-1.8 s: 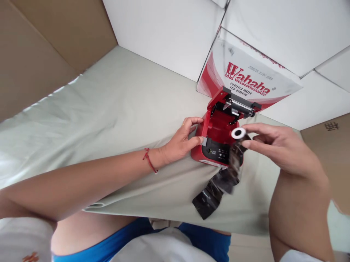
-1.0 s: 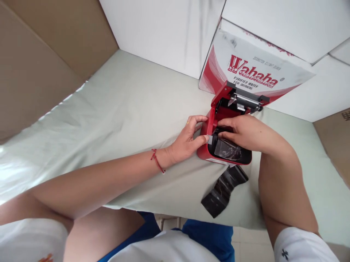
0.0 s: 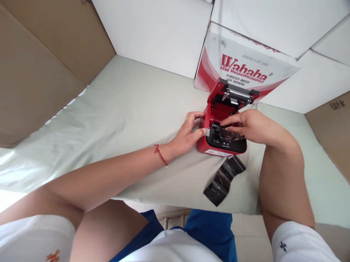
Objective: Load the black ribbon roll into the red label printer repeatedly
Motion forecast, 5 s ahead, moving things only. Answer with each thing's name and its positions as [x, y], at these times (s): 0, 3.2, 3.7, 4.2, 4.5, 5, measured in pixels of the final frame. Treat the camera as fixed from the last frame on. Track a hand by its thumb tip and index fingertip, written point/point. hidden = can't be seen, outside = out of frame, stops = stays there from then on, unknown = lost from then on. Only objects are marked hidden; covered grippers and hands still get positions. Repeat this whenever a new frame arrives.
black ribbon roll: [226, 131] hidden hidden [225, 130] [236, 122] [256, 165]
left hand: [207, 130]/[205, 117] [204, 133]/[199, 104] [206, 132]/[204, 108] [206, 131]/[206, 112] stops

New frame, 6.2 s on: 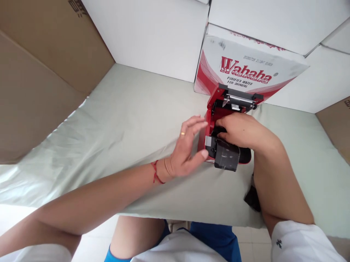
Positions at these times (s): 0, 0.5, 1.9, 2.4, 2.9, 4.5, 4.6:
black ribbon roll: [252, 195] [252, 195] [252, 195] [252, 195] [252, 195] hidden [258, 149]
black ribbon roll: [223, 139] [225, 146] hidden [225, 138] [224, 137] [244, 180] [244, 180]
left hand: [207, 155]/[211, 127] [212, 167]/[226, 162] [203, 138]/[199, 116] [205, 139]/[201, 114] [205, 139]/[202, 120] stops
right hand: [222, 132]/[219, 134] [248, 95]/[242, 82] unknown

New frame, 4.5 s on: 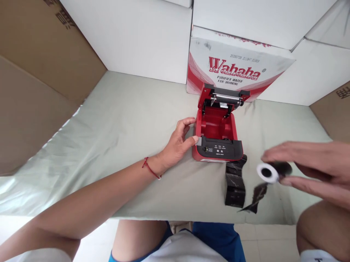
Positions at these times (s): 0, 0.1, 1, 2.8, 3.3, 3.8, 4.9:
black ribbon roll: hidden [248, 145] [216, 136] [219, 150] [218, 150] [229, 143] [250, 128]
left hand: [199, 137]/[196, 121] [199, 137]/[196, 121] [198, 137]/[197, 122] [195, 138]/[192, 118] [198, 139]/[193, 115] [200, 140]/[193, 115] [196, 139]/[195, 121]

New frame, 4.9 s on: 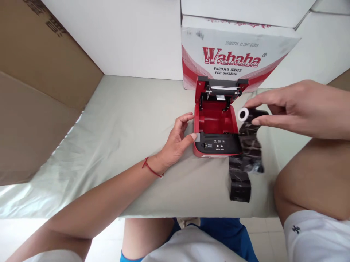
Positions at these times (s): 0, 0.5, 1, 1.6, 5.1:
black ribbon roll: [251, 120] [249, 133] [253, 155] stops
black ribbon roll: [239, 175] [239, 175] [247, 175] [215, 129] [217, 131]
right hand: [243, 116]/[234, 111] [240, 130]/[232, 133] [251, 173]/[242, 175] [215, 125]/[214, 127] [218, 121]/[214, 130]

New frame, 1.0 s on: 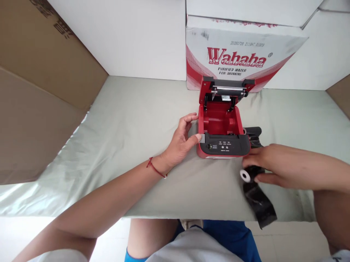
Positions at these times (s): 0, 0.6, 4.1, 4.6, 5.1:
black ribbon roll: [253, 177] [219, 129] [220, 132] [220, 126] hidden
right hand: [255, 174]/[246, 177] [218, 126]/[217, 127] [222, 122]/[217, 130] [221, 126]/[215, 125] unknown

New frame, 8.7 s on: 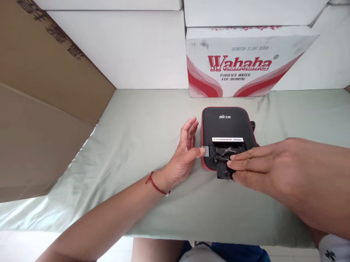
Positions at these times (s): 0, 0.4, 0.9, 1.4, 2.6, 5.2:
black ribbon roll: [227, 160] [226, 150] [225, 139] [288, 125] [277, 156] [277, 156]
black ribbon roll: [254, 127] [254, 127] [254, 127] [254, 127] [242, 141] hidden
left hand: [204, 152]/[194, 119] [206, 151]/[199, 123] [206, 151]/[200, 126] [206, 150]/[200, 126] [207, 149]/[202, 126] [201, 149]/[197, 123]

